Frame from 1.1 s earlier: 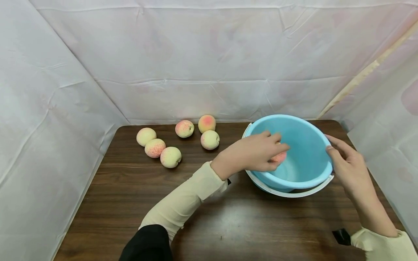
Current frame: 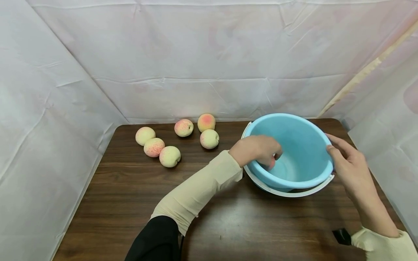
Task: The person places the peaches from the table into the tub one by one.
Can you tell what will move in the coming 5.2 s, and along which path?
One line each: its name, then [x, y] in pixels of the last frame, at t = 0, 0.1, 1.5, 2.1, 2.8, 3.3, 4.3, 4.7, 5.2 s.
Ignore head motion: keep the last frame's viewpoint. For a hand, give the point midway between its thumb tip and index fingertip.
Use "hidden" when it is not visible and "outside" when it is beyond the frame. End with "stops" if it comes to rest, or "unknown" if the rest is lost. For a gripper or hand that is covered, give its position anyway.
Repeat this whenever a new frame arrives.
left hand: [273, 164] [271, 165] [279, 138] [254, 119] [230, 124] [222, 131] [216, 136] [214, 137] [212, 139]

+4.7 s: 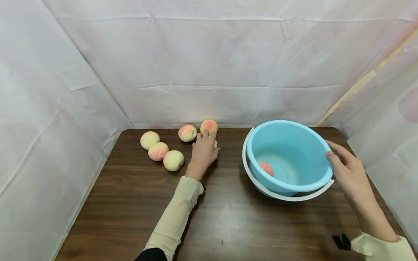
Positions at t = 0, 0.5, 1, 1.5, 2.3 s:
pale green peach with pink blush: [210, 145] [210, 145] [211, 146] [214, 145] [221, 139]
left hand: [217, 142] [215, 143] [218, 145] [220, 144] [228, 140]

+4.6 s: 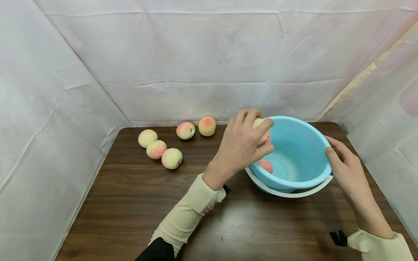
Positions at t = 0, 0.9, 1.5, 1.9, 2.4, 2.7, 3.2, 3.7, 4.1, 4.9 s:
pale green peach with pink blush: [259, 131] [278, 147] [283, 159] [287, 165] [290, 169] [290, 173] [273, 153] stops
left hand: [268, 131] [284, 150] [291, 163] [295, 169] [302, 176] [301, 177] [300, 175] [298, 169] [299, 163] [282, 151]

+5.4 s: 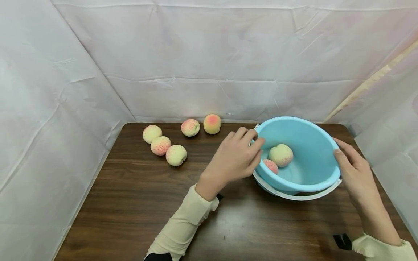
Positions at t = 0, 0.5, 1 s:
left hand: [259, 146] [233, 143] [211, 139]

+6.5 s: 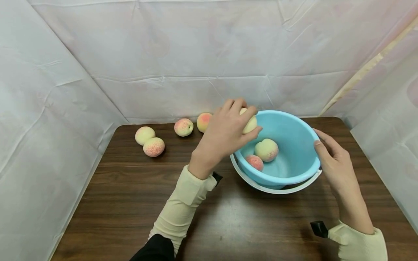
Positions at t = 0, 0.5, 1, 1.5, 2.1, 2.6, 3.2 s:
pale green peach: [245, 121] [263, 126] [273, 134] [270, 144] [266, 153] [268, 157] [273, 159]
left hand: [257, 121] [275, 126] [285, 136] [280, 147] [274, 161] [278, 161] [279, 161]

